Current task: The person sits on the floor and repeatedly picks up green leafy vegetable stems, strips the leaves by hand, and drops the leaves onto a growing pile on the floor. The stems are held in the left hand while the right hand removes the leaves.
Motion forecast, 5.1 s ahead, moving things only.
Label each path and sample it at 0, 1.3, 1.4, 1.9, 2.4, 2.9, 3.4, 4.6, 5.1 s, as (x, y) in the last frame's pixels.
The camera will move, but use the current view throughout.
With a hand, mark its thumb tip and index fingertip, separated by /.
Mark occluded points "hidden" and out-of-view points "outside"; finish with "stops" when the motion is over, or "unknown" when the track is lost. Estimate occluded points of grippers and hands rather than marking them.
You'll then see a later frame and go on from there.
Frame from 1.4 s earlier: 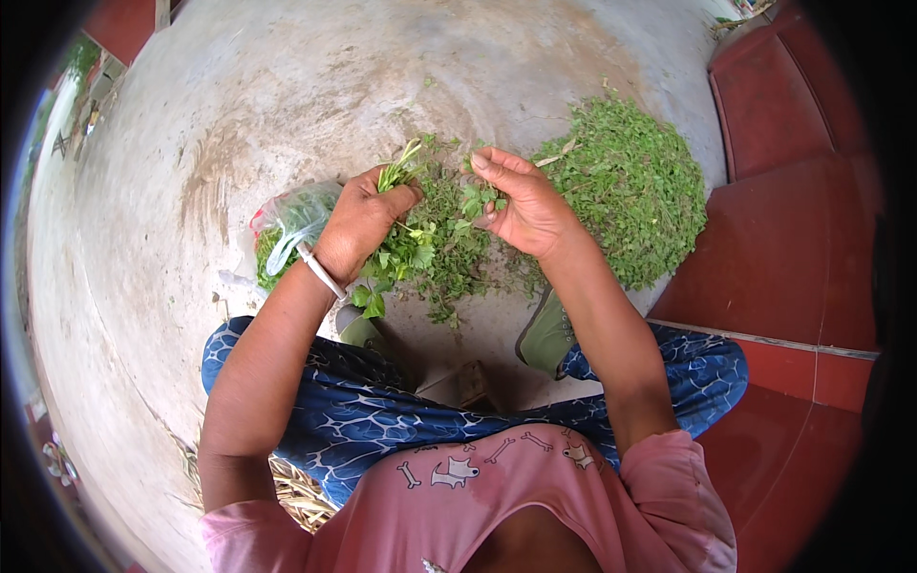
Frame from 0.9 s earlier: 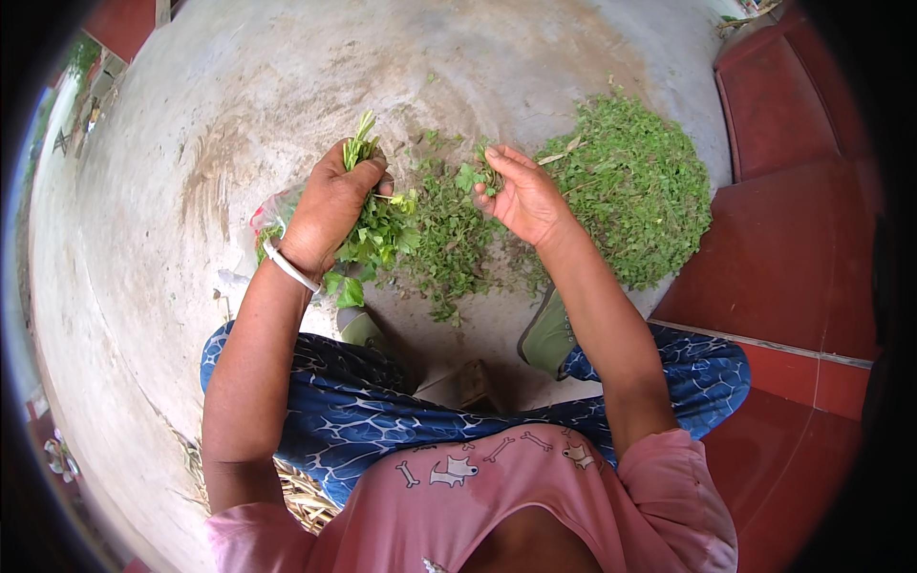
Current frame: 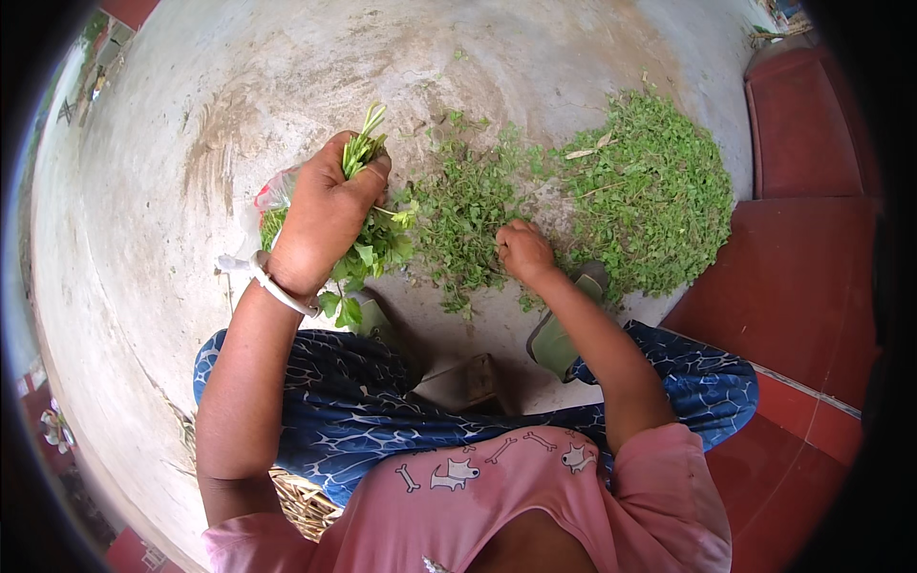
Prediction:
bunch of leafy green stems: (364, 208) (430, 246) (431, 245) (386, 201) (405, 215) (410, 218) (419, 223) stops
left hand: (390, 165)/(386, 167) (465, 236)/(454, 231) (460, 234)/(449, 230) (405, 159)/(407, 166) (426, 172)/(425, 185) (435, 176)/(430, 182) (448, 188)/(442, 195) (457, 192)/(458, 190) (457, 200)/(455, 204)
right hand: (500, 248)/(502, 241) (492, 213)/(488, 222) (490, 213)/(486, 222) (466, 242)/(466, 241) (569, 238)/(581, 219) (601, 236)/(604, 233) (564, 189)/(559, 186) (452, 219)/(449, 227) (455, 219)/(450, 230)

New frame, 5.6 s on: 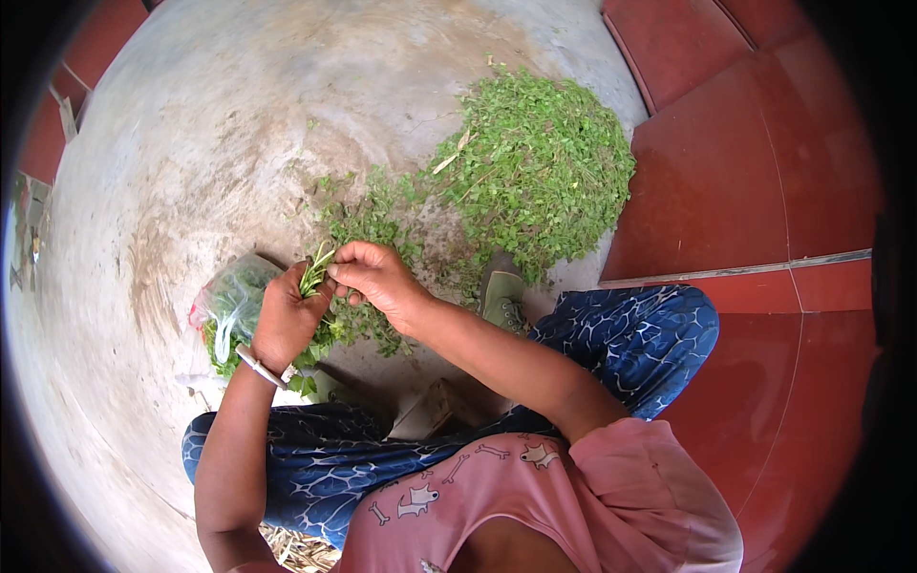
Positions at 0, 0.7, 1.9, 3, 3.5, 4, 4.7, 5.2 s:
bunch of leafy green stems: (314, 298) (270, 286) (241, 297) (251, 299) (308, 301) (320, 311) (315, 306) (287, 312)
pale dry leaf strip: (451, 155) (451, 155) (451, 155) (433, 251) (413, 270) (405, 283) (430, 225) (406, 284)
left hand: (328, 286)/(327, 283) (262, 248)/(269, 250) (223, 248)/(231, 253) (250, 249)/(248, 255) (330, 271)/(330, 266) (343, 287)/(344, 277) (330, 279)/(336, 276) (304, 271)/(311, 269)
right hand: (331, 268)/(331, 273) (417, 212)/(421, 199) (463, 256)/(457, 256) (412, 204)/(412, 200) (371, 236)/(368, 242) (352, 255)/(352, 263) (338, 275)/(340, 270) (346, 259)/(343, 268)

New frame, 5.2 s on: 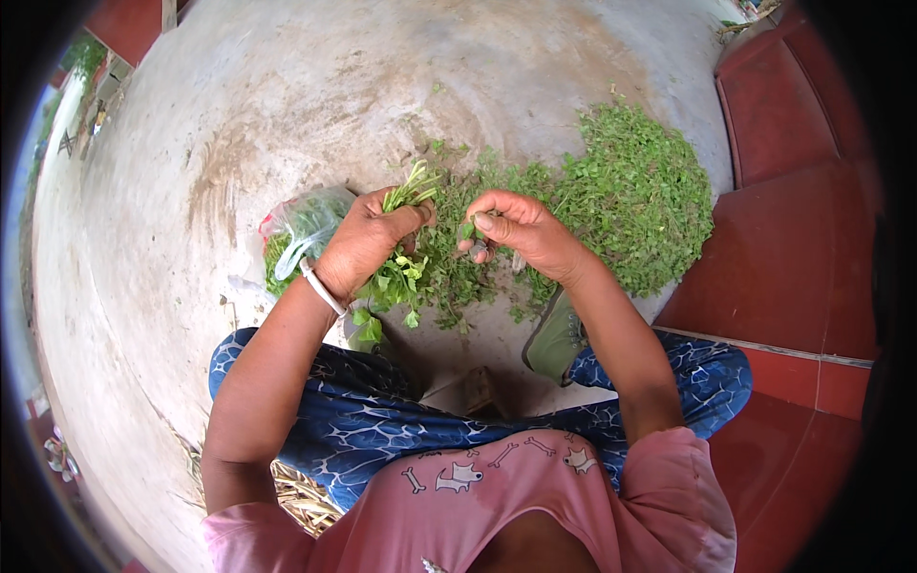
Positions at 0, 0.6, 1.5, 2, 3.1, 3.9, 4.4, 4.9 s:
bunch of leafy green stems: (397, 246) (386, 232) (363, 239) (366, 233) (400, 246) (437, 253) (415, 253) (418, 246)
pale dry leaf strip: (519, 261) (521, 256) (518, 255) (539, 220) stops
small leafy green sprig: hidden hidden hidden hidden (502, 235) (479, 242) (463, 229) (459, 236)
left hand: (431, 213)/(435, 215) (404, 180)/(414, 191) (390, 190)/(383, 201) (397, 188)/(384, 197) (434, 227)/(425, 222) (450, 251)/(449, 239) (449, 235)/(447, 232) (446, 231)/(442, 221)
right hand: (476, 217)/(465, 225) (494, 214)/(496, 198) (497, 225)/(500, 228) (505, 254)/(510, 247) (516, 236)/(512, 242) (488, 243)/(486, 247) (457, 240)/(455, 227) (476, 241)/(475, 242)

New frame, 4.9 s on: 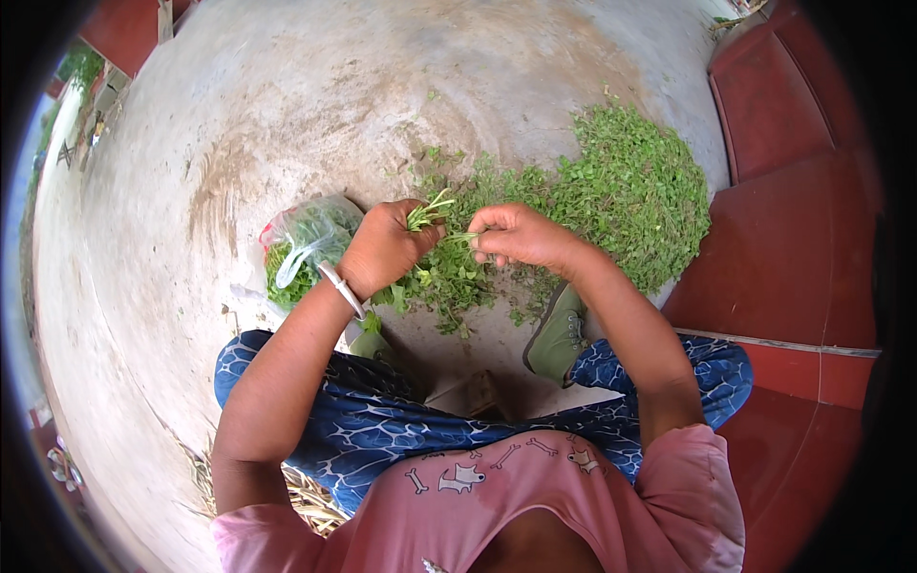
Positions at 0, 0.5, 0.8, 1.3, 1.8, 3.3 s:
bunch of leafy green stems: (415, 251) (434, 260) (438, 261) (431, 266) (370, 226) (402, 276)
left hand: (443, 235)/(439, 226) (459, 254)/(456, 240) (449, 253)/(449, 243) (445, 238)/(452, 238) (381, 185)/(385, 195) (431, 245)/(429, 259)
right hand: (473, 245)/(471, 246) (473, 247)/(471, 252) (467, 249)/(457, 250) (471, 246)/(467, 254) (488, 219)/(484, 224) (458, 246)/(451, 251)

